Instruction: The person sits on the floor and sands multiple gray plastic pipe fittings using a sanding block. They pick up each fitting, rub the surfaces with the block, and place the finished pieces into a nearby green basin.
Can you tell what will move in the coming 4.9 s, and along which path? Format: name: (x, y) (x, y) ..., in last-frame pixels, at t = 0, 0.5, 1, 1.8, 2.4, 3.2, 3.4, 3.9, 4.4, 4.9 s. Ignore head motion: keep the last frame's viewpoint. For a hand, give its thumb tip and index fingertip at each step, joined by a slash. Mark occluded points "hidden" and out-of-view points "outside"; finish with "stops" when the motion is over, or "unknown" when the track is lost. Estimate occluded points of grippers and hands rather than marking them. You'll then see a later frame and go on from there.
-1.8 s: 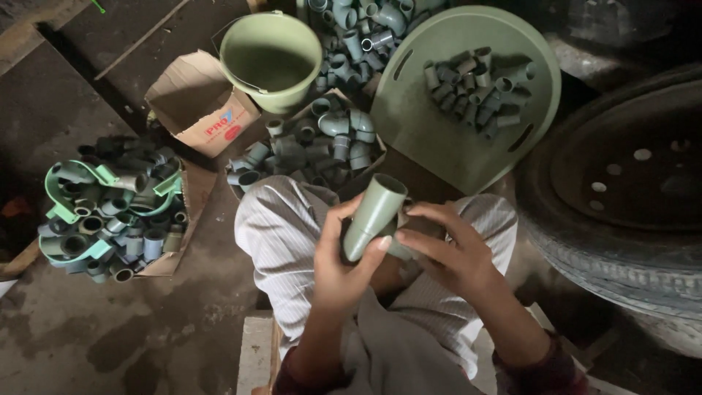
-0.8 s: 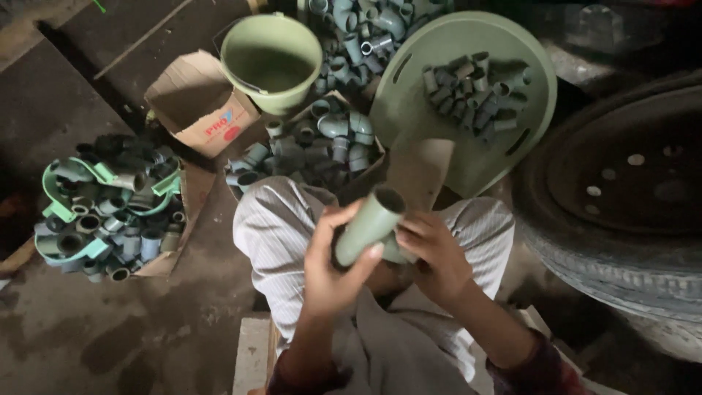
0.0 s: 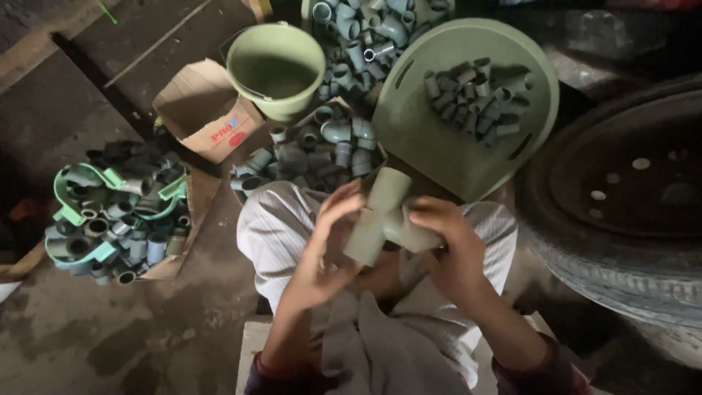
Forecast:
gray plastic tee pipe fitting: (384, 218) (378, 221) (372, 219) (385, 224) (394, 225) (379, 235) (378, 230) (388, 237) (400, 251) (412, 271)
worn gray-brown sanding sheet: (417, 259) (408, 260) (460, 202) (443, 206) (425, 214) (421, 228) (414, 224) (440, 214) (470, 219) (422, 235)
left hand: (362, 247)/(363, 207) (373, 234)/(367, 211) (389, 242)/(365, 209) (397, 251)/(377, 209) (411, 259)/(387, 213) (401, 258)/(379, 225) (396, 257)/(373, 223) (406, 263)/(385, 225) (400, 280)/(399, 230) (407, 302)/(403, 283)
right hand: (407, 236)/(407, 214) (411, 226)/(399, 213) (452, 195)/(462, 178) (427, 209)/(419, 205) (423, 217)/(437, 188) (421, 253)/(406, 237) (404, 258)/(397, 245) (444, 214)/(416, 203) (467, 216)/(458, 201) (433, 224)/(417, 226)

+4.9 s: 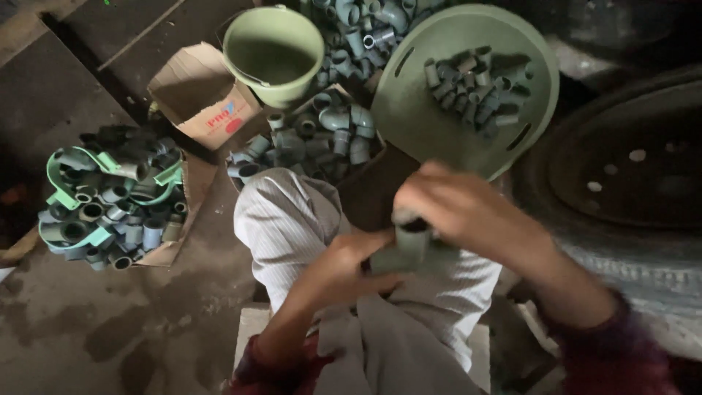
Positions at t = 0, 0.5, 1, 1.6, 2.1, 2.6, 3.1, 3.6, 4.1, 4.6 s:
gray plastic tee pipe fitting: (411, 250) (408, 246) (378, 189) (395, 171) (407, 190) (411, 183) (387, 178) (386, 179) (388, 180) (360, 164)
worn gray-brown sanding sheet: (422, 214) (420, 224) (463, 165) (450, 173) (426, 214) (472, 175) (423, 168) (421, 185) (403, 213) (419, 192)
left hand: (406, 280)/(402, 262) (407, 270)/(407, 227) (387, 216)/(362, 177) (373, 196)/(367, 142) (410, 226)/(410, 224) (390, 193)/(408, 170) (368, 187)/(386, 132) (367, 219)/(382, 151) (371, 210)/(373, 141) (379, 172)/(332, 151)
right hand: (434, 204)/(418, 204) (438, 222)/(404, 219) (463, 158)/(475, 148) (450, 172)/(484, 157) (445, 163)/(451, 143) (495, 164)/(509, 153) (414, 201)/(411, 189) (391, 193)/(426, 139) (406, 222)/(421, 179) (430, 188)/(439, 164)

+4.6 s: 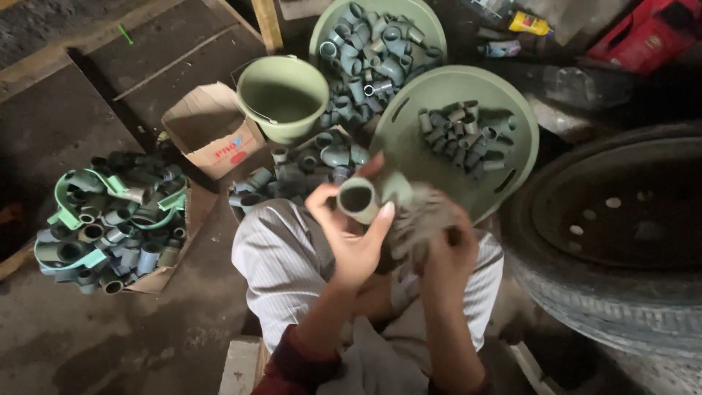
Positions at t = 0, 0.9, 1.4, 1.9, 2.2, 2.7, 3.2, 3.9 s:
gray plastic tee pipe fitting: (373, 195) (346, 195) (325, 180) (314, 172) stops
worn gray-brown sanding sheet: (419, 225) (375, 240) (347, 201) (332, 195) (339, 201) hidden hidden hidden
small gray plastic pipe fitting: hidden hidden hidden hidden hidden hidden (456, 147) (443, 121)
left hand: (388, 204)/(346, 183) (317, 190)/(338, 172) (315, 176)/(310, 179) (318, 183)/(302, 175) (318, 183)/(310, 169) (409, 171)/(409, 161) (453, 158)/(455, 150) (442, 133)/(437, 109)
right hand: (429, 222)/(438, 201) (394, 241)/(372, 232) (340, 190)/(337, 183) (327, 190)/(331, 177) (347, 191)/(339, 171) (447, 167)/(455, 174) (451, 160)/(458, 146) (441, 187)/(441, 172)

